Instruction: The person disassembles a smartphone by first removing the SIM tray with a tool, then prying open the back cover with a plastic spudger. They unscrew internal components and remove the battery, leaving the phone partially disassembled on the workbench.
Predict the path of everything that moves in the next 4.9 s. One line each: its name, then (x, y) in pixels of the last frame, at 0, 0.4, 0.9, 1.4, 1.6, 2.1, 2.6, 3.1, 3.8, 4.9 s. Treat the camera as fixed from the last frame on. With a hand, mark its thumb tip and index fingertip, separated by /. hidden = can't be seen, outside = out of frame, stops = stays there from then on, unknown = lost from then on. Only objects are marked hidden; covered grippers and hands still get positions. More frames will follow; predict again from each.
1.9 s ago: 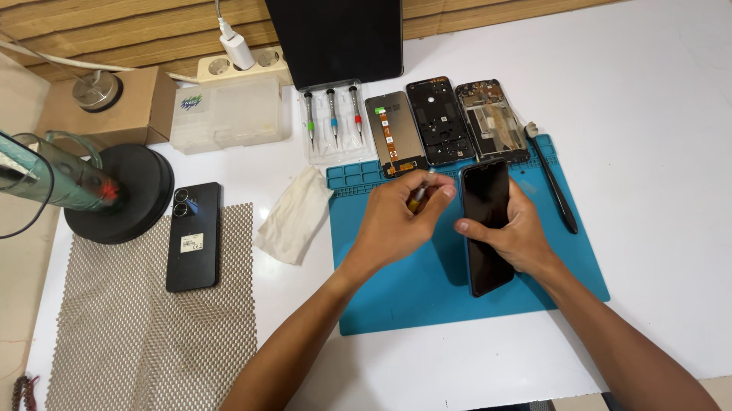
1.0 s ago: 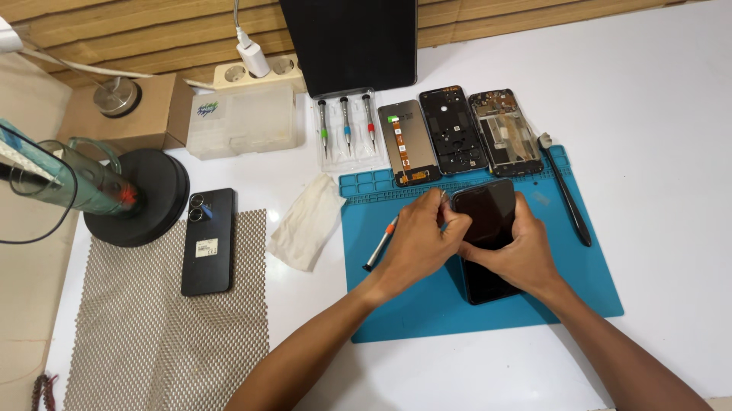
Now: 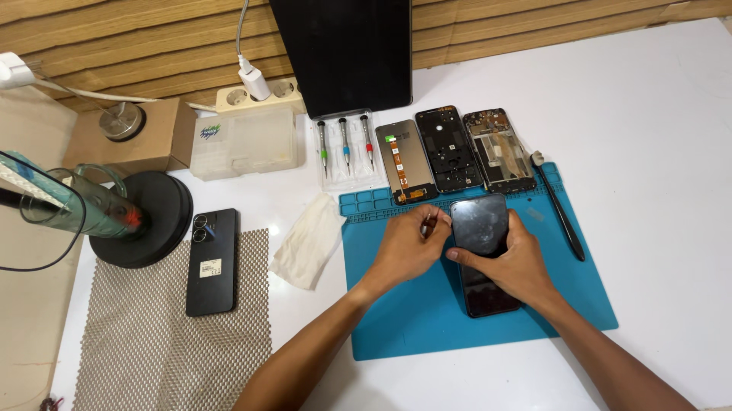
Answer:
smartphone: (485, 255) (486, 256) (492, 256) (491, 254) (493, 254) (494, 255) (489, 255) (495, 252) (489, 255) (467, 259)
small black SIM tray: hidden hidden hidden hidden hidden (448, 215) (450, 224) (413, 226) (368, 229) (362, 238)
yellow-banded screwdriver: (427, 228) (432, 232) (418, 255) (427, 253) (424, 252) (410, 254) (414, 244) (372, 205) (351, 207) (329, 259)
orange-banded screwdriver: (381, 270) (381, 270) (381, 270) (381, 270) (381, 270) (381, 270) (381, 270) (381, 270) (381, 270) (324, 277)
left hand: (445, 223)/(445, 228) (448, 228)/(445, 229) (458, 221)/(458, 224) (453, 220)/(457, 225) (443, 214)/(448, 215) (446, 224)/(450, 212) (440, 222)/(444, 224) (393, 199)/(396, 199) (365, 233)/(356, 228) (341, 265)/(337, 270)
right hand: (452, 255)/(476, 220) (453, 257)/(476, 221) (459, 254)/(483, 221) (458, 253)/(485, 219) (460, 249)/(490, 224) (460, 253)/(488, 222) (456, 253)/(487, 227) (462, 247)/(493, 223) (463, 248)/(490, 224) (453, 244)/(470, 228)

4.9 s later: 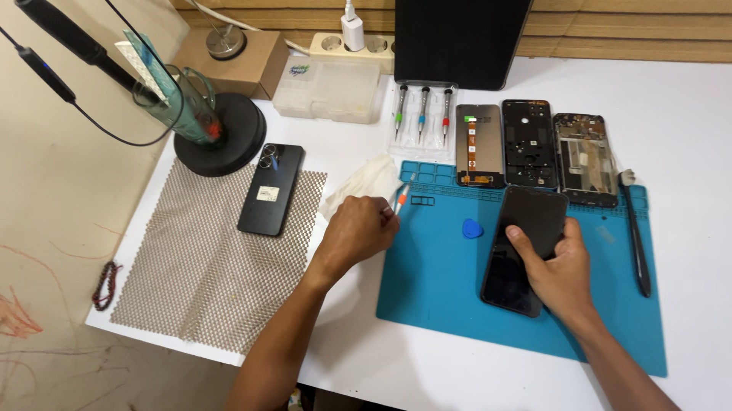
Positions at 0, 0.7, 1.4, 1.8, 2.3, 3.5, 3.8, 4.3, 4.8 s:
smartphone: (523, 251) (527, 252) (530, 253) (532, 252) (559, 245) (551, 254) (550, 255) (557, 257) (568, 249)
yellow-banded screwdriver: (387, 210) (386, 210) (391, 189) (391, 195) stops
orange-banded screwdriver: (399, 205) (402, 200) (452, 192) stops
blue plastic pry pick: (471, 228) (471, 228) (471, 228) (471, 228) (468, 231) (520, 205) (517, 207) (520, 218) (506, 249)
left hand: (394, 221)/(388, 225) (402, 213)/(390, 218) (397, 191)/(387, 172) (408, 187)/(392, 169) (480, 243)/(476, 222) (532, 211)/(533, 202) (532, 212)/(528, 203) (536, 224)/(527, 213) (519, 255)/(514, 249)
right hand: (513, 231)/(535, 222) (518, 234)/(538, 224) (520, 236)/(539, 224) (522, 233)/(541, 222) (574, 218)/(566, 203) (565, 224)/(558, 213) (554, 228)/(570, 215) (550, 234)/(581, 225) (571, 226)/(596, 217)

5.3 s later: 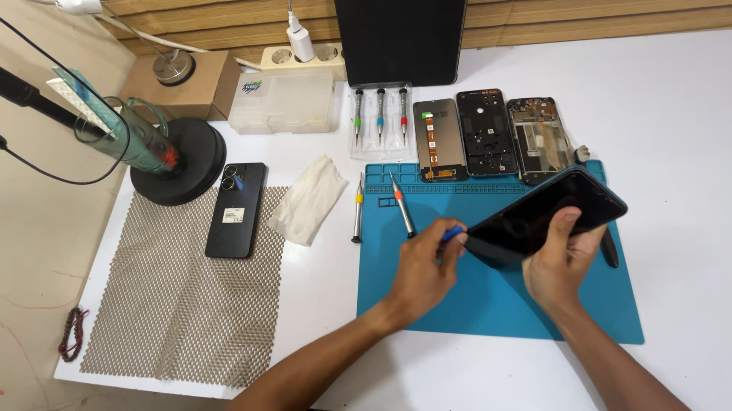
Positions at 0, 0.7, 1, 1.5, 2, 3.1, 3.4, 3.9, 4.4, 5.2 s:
smartphone: (542, 217) (509, 226) (508, 223) (508, 223) (490, 226) (523, 213) (528, 215) (539, 221) (551, 234) (550, 218)
blue plastic pry pick: (454, 233) (438, 207) (432, 196) (425, 207) hidden (482, 205) (480, 199) (490, 200) (505, 235) (485, 204)
left hand: (467, 237)/(465, 229) (426, 217)/(441, 200) (432, 203)/(435, 192) (434, 211)/(435, 205) (440, 217)/(444, 208) (476, 205)/(488, 195) (476, 198)/(489, 184) (496, 207)/(499, 192) (513, 237)/(510, 224) (491, 212)/(490, 199)
right hand: (569, 209)/(570, 198) (514, 227)/(539, 221) (515, 224)/(542, 221) (522, 232)/(535, 219) (492, 240)/(511, 227) (570, 219)/(491, 191) (575, 218)/(494, 190) (593, 228)/(515, 191) (602, 215)/(525, 217) (592, 207)/(570, 193)

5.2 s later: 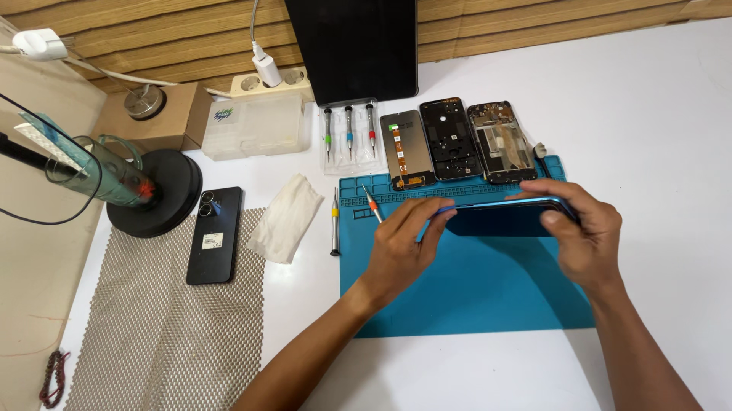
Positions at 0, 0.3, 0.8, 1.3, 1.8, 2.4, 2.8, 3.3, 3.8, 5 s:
smartphone: (509, 218) (512, 229) (511, 228) (503, 229) (501, 236) (499, 238) (497, 233) (496, 234) (494, 232) (491, 231)
blue plastic pry pick: (447, 210) (462, 220) (467, 221) (472, 226) (471, 233) (472, 232) (457, 227) (441, 228) (432, 226) (420, 224)
left hand: (452, 217)/(450, 205) (466, 228)/(464, 215) (470, 227)/(467, 213) (468, 227)/(467, 217) (470, 237)/(465, 227) (468, 236)/(466, 225) (448, 227)/(451, 217) (432, 232)/(439, 220) (425, 231)/(430, 217) (423, 227)/(423, 216)
right hand: (544, 205)/(526, 193) (565, 188)/(521, 212) (560, 202)/(517, 229) (559, 188)/(520, 215) (549, 199)/(527, 249) (546, 203)/(531, 251) (555, 197)/(550, 253) (555, 203)/(524, 231) (567, 191)/(553, 245) (566, 187)/(558, 244)

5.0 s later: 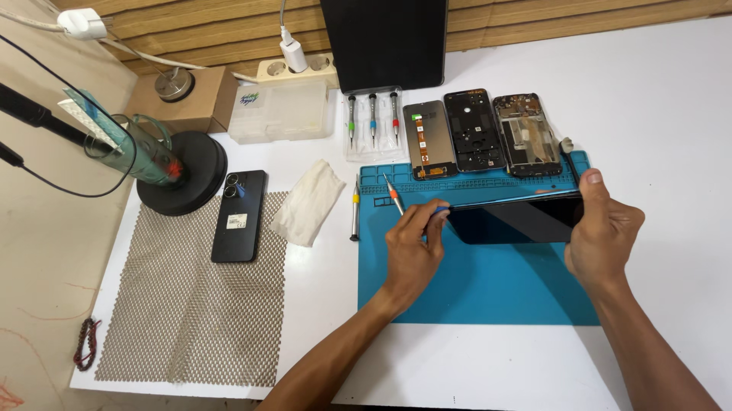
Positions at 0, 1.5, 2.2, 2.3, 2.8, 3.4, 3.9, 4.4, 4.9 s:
smartphone: (514, 219) (452, 200) (432, 202) (433, 203) (435, 211) (450, 226) (447, 232) (462, 243) (458, 242)
phone back cover with barcode sticker: hidden (455, 199) (460, 202) (465, 201) (493, 208) (563, 236) (558, 249) stops
blue plastic pry pick: (441, 210) (376, 201) stops
left hand: (445, 213)/(446, 202) (468, 232)/(432, 186) (447, 247)/(421, 179) (438, 241)/(421, 181) (442, 223)/(429, 185) (464, 230)/(448, 207) (459, 244)/(446, 207) (465, 271)/(467, 217) (437, 277)/(442, 218)
right hand: (595, 176)/(584, 234) (492, 244)/(473, 214) (489, 236)/(483, 205) (494, 229)/(491, 195) (513, 231)/(503, 194) (579, 239)/(595, 231) (581, 253)/(597, 231) (489, 280)/(488, 200) (481, 278)/(484, 212)

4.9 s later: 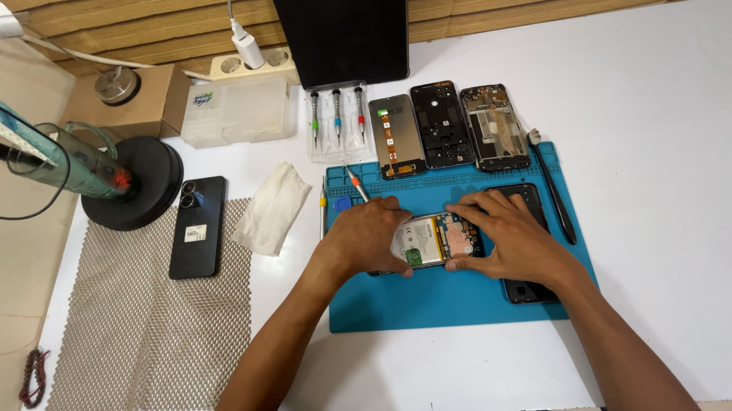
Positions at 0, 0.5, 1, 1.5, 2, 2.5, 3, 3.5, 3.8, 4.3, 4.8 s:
orange-banded screwdriver: (358, 186) (358, 204) (356, 166) (342, 219) (350, 220) (356, 230) stops
left hand: (404, 281)/(406, 219) (353, 203)/(366, 208) (362, 183)/(363, 165) (348, 211)/(334, 176) (362, 222)/(355, 189) (374, 244)/(365, 206) (365, 244)/(357, 199) (367, 237)/(353, 187) (364, 237)/(355, 188) (364, 239)/(352, 188) (366, 238)/(360, 193)
right hand: (448, 278)/(449, 210) (446, 278)/(451, 211) (443, 279)/(449, 212) (441, 280)/(451, 206) (441, 279)/(452, 211) (440, 282)/(454, 211) (391, 273)/(394, 233) (365, 267)/(381, 227) stops

